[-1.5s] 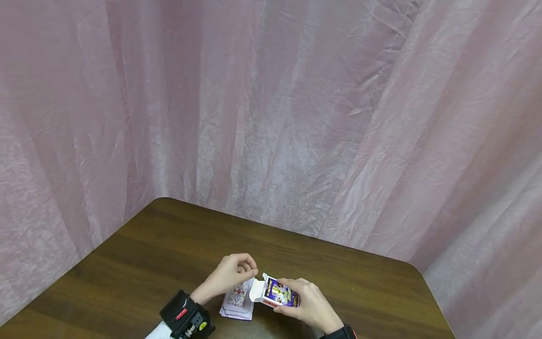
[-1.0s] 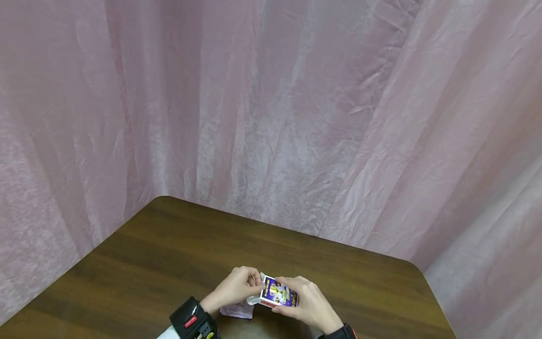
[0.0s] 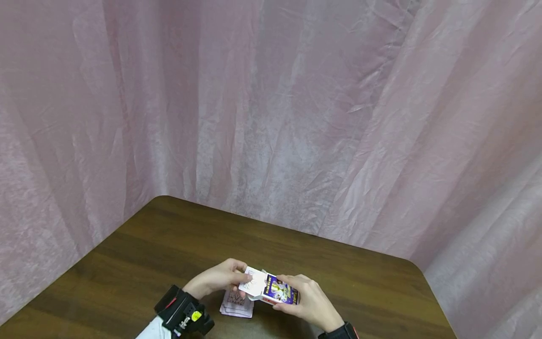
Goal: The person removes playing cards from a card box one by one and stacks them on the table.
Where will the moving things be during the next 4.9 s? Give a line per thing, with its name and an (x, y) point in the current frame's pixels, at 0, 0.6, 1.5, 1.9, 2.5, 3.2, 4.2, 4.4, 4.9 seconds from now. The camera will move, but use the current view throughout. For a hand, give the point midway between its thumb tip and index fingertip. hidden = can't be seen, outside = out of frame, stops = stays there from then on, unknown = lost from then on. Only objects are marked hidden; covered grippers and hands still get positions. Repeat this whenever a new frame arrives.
patterned playing card: (253, 282) (244, 271) (234, 277) (237, 288) (235, 295) stops
patterned playing card: hidden hidden hidden hidden hidden hidden (255, 282) (253, 279) (245, 269)
left hand: (250, 279) (233, 266) (228, 265) (231, 274) (230, 274) (257, 285) (253, 282) (245, 278) (233, 266)

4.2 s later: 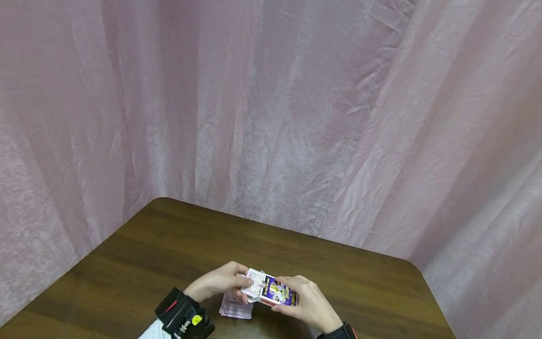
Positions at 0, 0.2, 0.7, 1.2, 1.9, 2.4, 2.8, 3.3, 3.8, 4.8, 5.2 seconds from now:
patterned playing card: (255, 282) (252, 279) (244, 269) (230, 269) (237, 287) (235, 296) stops
patterned playing card: hidden hidden hidden hidden hidden hidden hidden hidden (256, 286) (245, 276) (238, 269)
left hand: (252, 283) (245, 279) (232, 267) (224, 257) (230, 277) (231, 275) (256, 284) (252, 295) (254, 293) (232, 274) (228, 263)

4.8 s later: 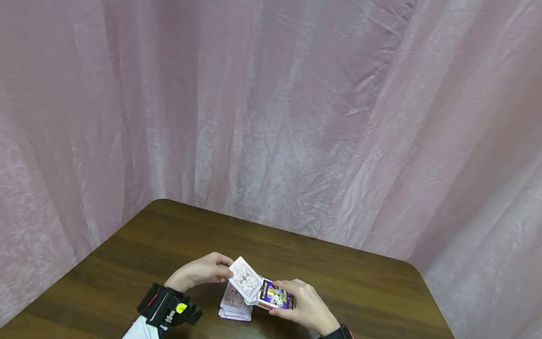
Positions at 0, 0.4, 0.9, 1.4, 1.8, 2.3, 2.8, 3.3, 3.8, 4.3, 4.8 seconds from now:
patterned playing card: (245, 278) (237, 271) (229, 281) (237, 292) (234, 296) stops
patterned playing card: hidden hidden hidden hidden hidden hidden (256, 287) (253, 283) (250, 277) (249, 271) (237, 270)
left hand: (232, 275) (227, 264) (226, 265) (230, 276) (232, 270) (256, 290) (254, 295) (250, 285) (241, 274) (239, 262) (230, 258)

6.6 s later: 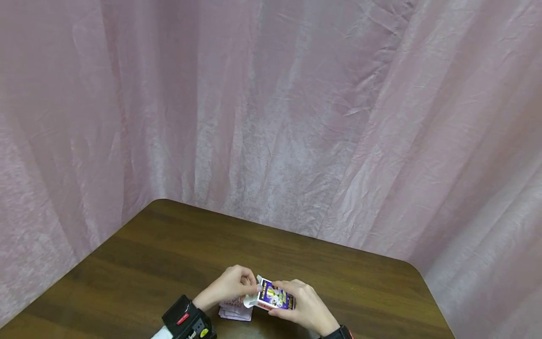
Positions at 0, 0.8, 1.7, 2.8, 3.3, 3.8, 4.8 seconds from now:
patterned playing card: hidden (253, 286) (236, 266) (234, 300) stops
patterned playing card: hidden hidden hidden hidden hidden (254, 284) (240, 271)
left hand: (255, 288) (252, 288) (226, 260) (236, 271) (254, 291) (253, 292) (226, 267)

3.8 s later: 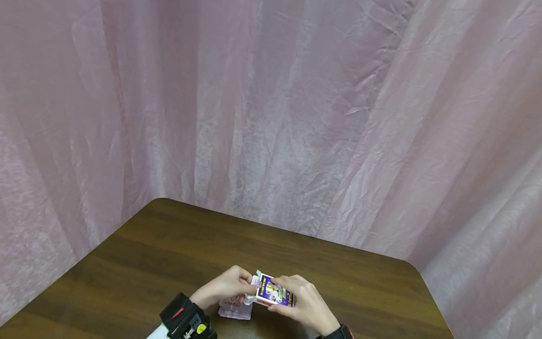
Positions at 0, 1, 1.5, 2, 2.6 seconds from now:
purple card box: (274, 291) (276, 291) (276, 292) (276, 291) (286, 284)
patterned playing card: (253, 283) (240, 271) (229, 278) (232, 288) (237, 292)
left hand: (252, 291) (226, 266) (224, 265) (227, 276) (231, 278)
right hand: (268, 293) (270, 292) (269, 292) (270, 291) (280, 285)

